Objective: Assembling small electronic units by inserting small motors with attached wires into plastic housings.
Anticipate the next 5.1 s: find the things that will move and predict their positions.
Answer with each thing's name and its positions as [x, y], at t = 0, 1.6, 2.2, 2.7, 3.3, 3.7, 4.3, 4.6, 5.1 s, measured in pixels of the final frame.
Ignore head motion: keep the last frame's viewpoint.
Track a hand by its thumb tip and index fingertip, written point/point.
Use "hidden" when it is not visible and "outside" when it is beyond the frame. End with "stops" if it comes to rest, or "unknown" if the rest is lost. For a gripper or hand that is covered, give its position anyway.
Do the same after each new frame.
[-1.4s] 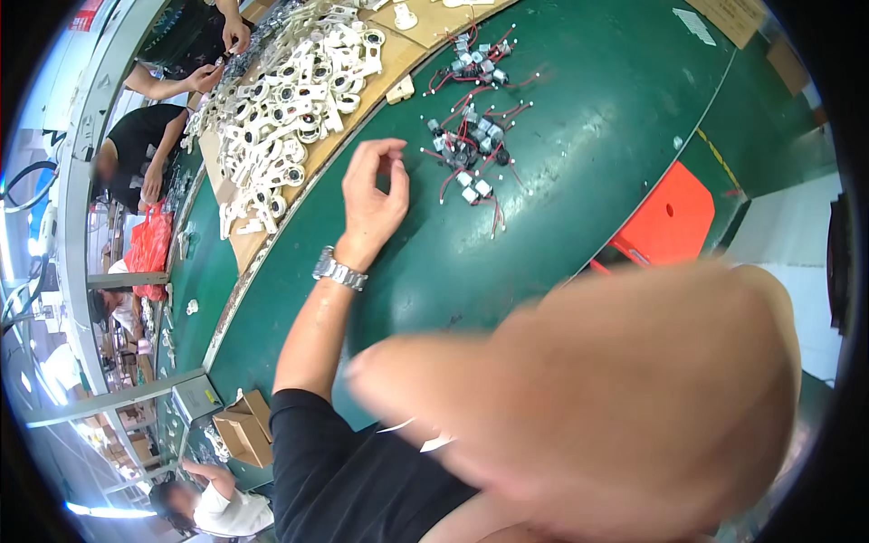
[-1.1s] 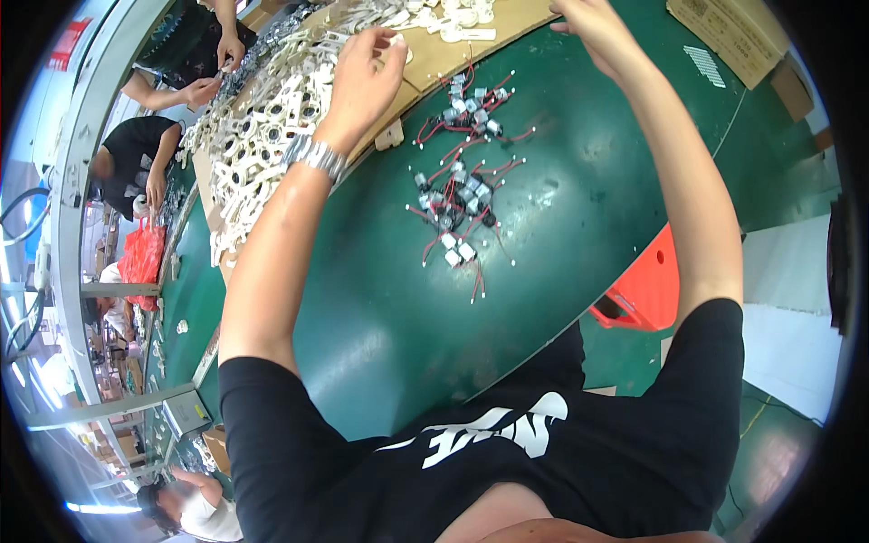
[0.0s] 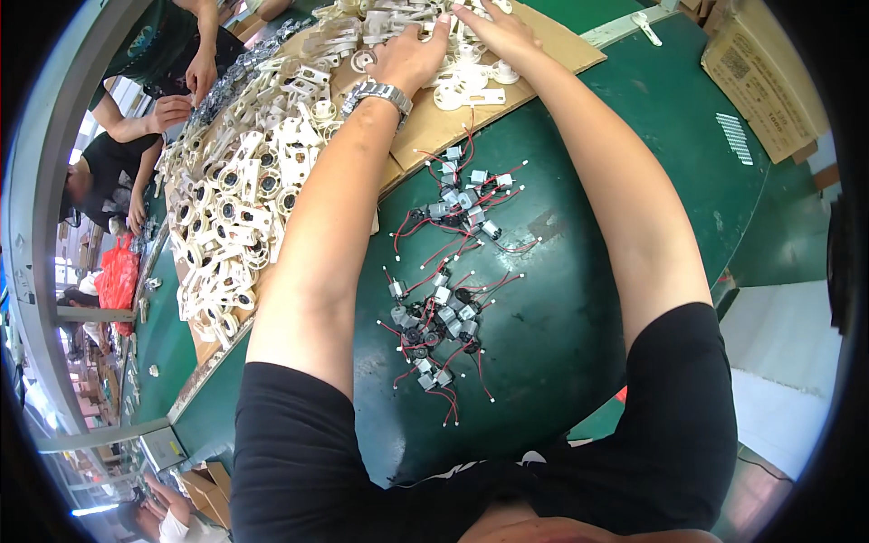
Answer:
bunch of white plastic housings: [462, 57] [446, 68] [463, 67] [459, 64] [410, 74] [261, 401] [262, 428] stops
small clump of white plastic housings: hidden [469, 134] [467, 132] [467, 148] [479, 165] [479, 165] [479, 165] [471, 153] [492, 130]
left hand: [447, 19]/[416, 30] [419, 15]/[403, 31] [449, 23]/[440, 28] [452, 11]/[456, 13] outside [199, 385]/[200, 344] [223, 406]/[232, 399] [222, 407]/[228, 398] [222, 407]/[224, 397]
right hand: [448, 12]/[482, 4] [456, 39]/[482, 30] [473, 21]/[478, 17] [464, 13]/[461, 14] outside [213, 380]/[204, 349] [268, 420]/[255, 406] [456, 147]/[449, 105] [498, 145]/[485, 111]

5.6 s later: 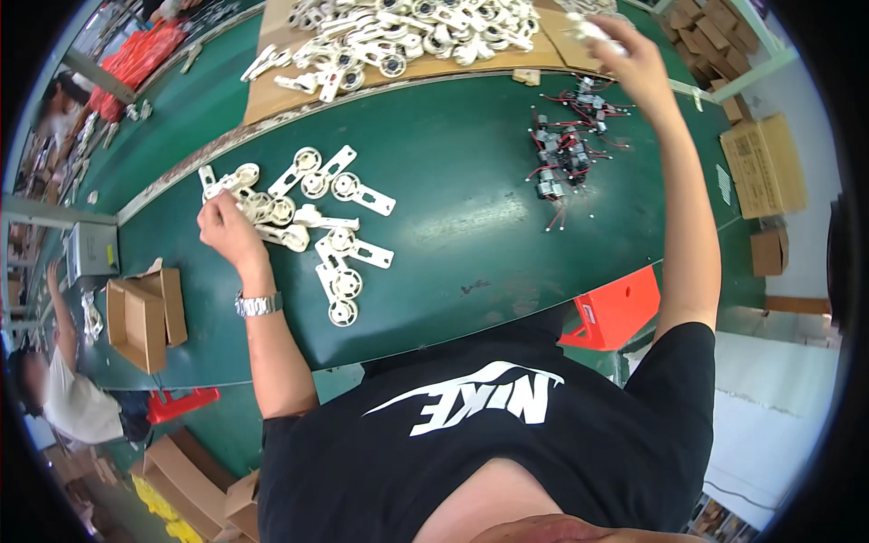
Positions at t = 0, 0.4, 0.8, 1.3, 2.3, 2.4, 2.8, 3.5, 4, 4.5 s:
small clump of white plastic housings: [595, 34] [387, 168] hidden hidden hidden hidden hidden hidden hidden hidden
white plastic housing: [697, 98] [697, 98] [697, 98] [699, 101] [682, 140] [674, 109] [409, 154] [439, 147] [433, 136] [428, 131]
left hand: [222, 195]/[231, 197] [211, 216]/[200, 221] [382, 318]/[381, 296] [372, 322]/[379, 297] [387, 275]/[395, 244] [376, 267]/[386, 235] [338, 235]/[332, 196] [437, 132]/[441, 131] [438, 138]/[436, 117] [423, 122]/[425, 128]
right hand: [585, 48]/[582, 25] [393, 173]/[371, 132] [674, 101]/[690, 100] [688, 104]/[703, 110] [678, 145]/[681, 149] [673, 127]/[676, 130] [439, 150]/[438, 134] [520, 101]/[521, 88] [539, 125]/[551, 121] [549, 83]/[555, 68]

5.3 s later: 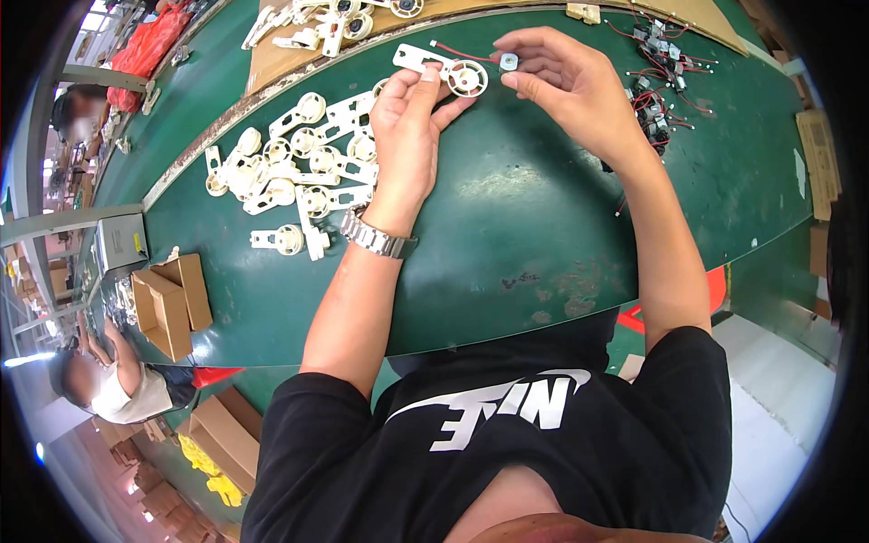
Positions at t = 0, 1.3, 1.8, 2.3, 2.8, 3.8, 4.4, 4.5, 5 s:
white plastic housing: [443, 71] [446, 70] [444, 70] [454, 69] [455, 68] [442, 67] [467, 75] [472, 76] [462, 71]
small motor with red wires: [508, 61] [507, 66] [504, 62] [483, 87] [483, 86] [470, 80] [493, 84] [498, 85] [489, 79]
left hand: [430, 70]/[441, 70] [440, 72]/[441, 54] [440, 73]/[436, 49] [459, 80]/[451, 51] [460, 78]/[455, 56] [447, 77]/[434, 46] [464, 84]/[464, 73] [469, 86]/[469, 77] [457, 81]/[457, 74]
right hand: [510, 71]/[499, 45] [506, 60]/[494, 61] [514, 48]/[500, 50] [479, 89]/[478, 82] [486, 102]/[487, 77] [476, 90]/[480, 67] [492, 80]/[476, 68] [495, 80]/[480, 69] [491, 69]/[471, 66]

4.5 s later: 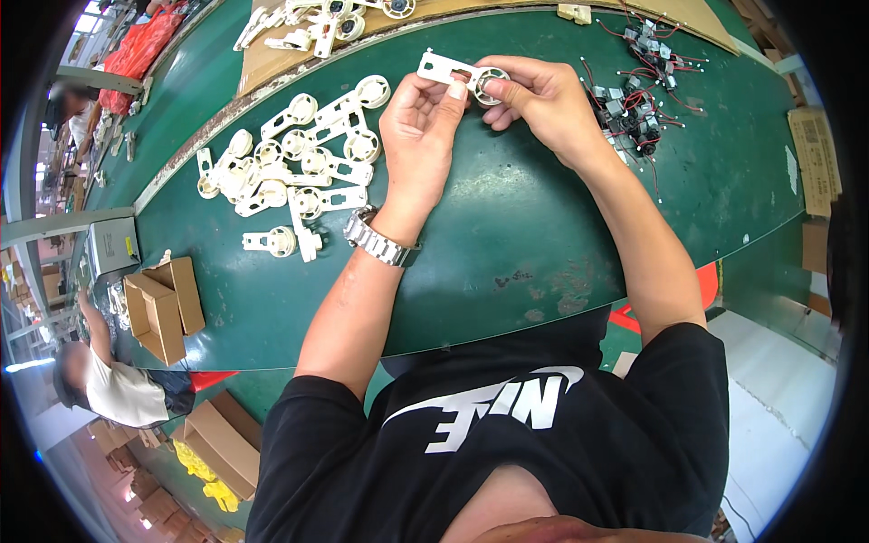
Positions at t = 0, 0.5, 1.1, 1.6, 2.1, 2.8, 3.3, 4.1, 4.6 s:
white plastic housing: [463, 76] [453, 71] [456, 73] [461, 73] [461, 48] hidden hidden hidden hidden
small motor with red wires: [489, 86] [480, 79] [482, 82] [490, 82] [489, 47] hidden hidden hidden hidden
white plastic housing: [358, 98] [358, 98] [358, 98] [358, 98] [358, 98] [488, 88] [477, 91] [487, 89] [489, 90]
small motor with red wires: hidden hidden hidden hidden hidden hidden hidden [656, 79] [567, 49]
left hand: [460, 87]/[460, 77] [448, 81]/[449, 74] [452, 83]/[451, 75] [457, 83]/[453, 74] [342, 118]/[325, 95] [465, 98]/[461, 87] [462, 92]/[459, 77] [469, 109]/[466, 88] [468, 110]/[467, 88]
right hand: [486, 80]/[471, 69] [483, 69]/[463, 66] [479, 78]/[469, 71] [479, 78]/[463, 71] [467, 41]/[484, 54] [608, 61]/[607, 52] [626, 107]/[631, 88] [651, 81]/[671, 83] [553, 64]/[560, 43]

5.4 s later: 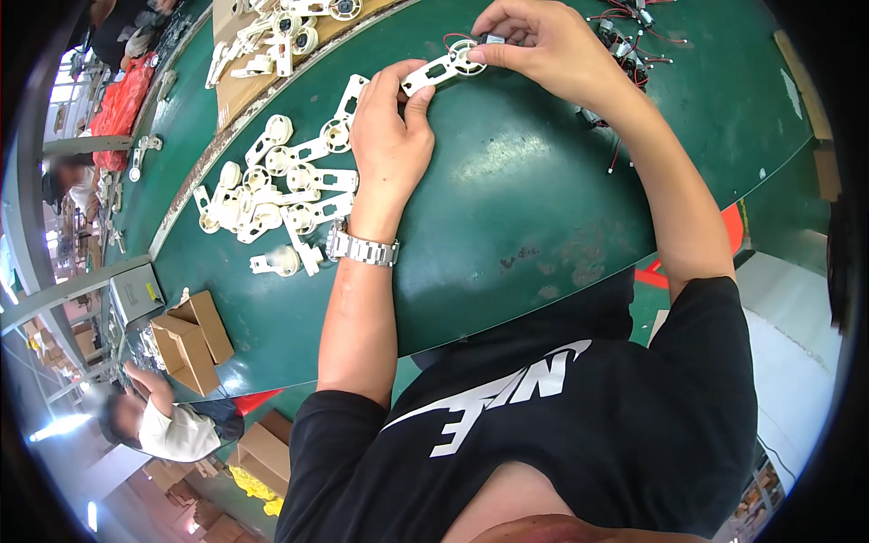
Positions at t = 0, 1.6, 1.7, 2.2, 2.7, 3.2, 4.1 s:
small motor with red wires: [492, 42] [472, 55] [474, 50] [467, 51] [467, 47] [475, 51] [488, 56]
right hand: [483, 52]/[485, 40] [476, 62]/[469, 45] [470, 57]/[462, 40] [477, 51]/[464, 34] [471, 60]/[464, 34] [462, 53]/[451, 53] [470, 52]/[466, 59]

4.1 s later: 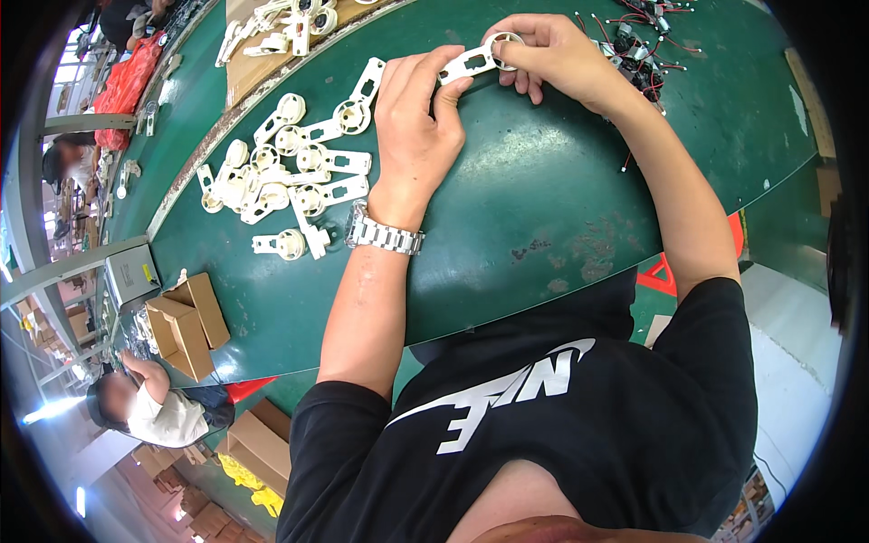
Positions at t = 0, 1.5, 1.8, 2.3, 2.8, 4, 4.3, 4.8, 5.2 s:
white plastic housing: [481, 58] [508, 16] [507, 13] [506, 9] [504, 5] hidden hidden hidden hidden
small motor with red wires: [506, 50] outside outside outside outside hidden hidden hidden hidden
white plastic housing: [358, 100] [387, 64] [390, 54] [432, 52] [437, 52] [436, 55] [438, 53] [435, 54] [422, 49]
small motor with red wires: hidden hidden hidden hidden hidden hidden outside outside [547, 8]
left hand: [458, 81]/[457, 56] [398, 96]/[377, 61] [412, 55]/[392, 58] [439, 46]/[422, 48] [442, 43]/[427, 48] [445, 42]/[427, 52] [447, 40]/[430, 56] [439, 40]/[425, 53] [411, 42]/[407, 43]
right hand: [492, 44]/[485, 51] outside outside outside [618, 20]/[608, 0] outside outside [624, 1]/outside [537, 6]/outside

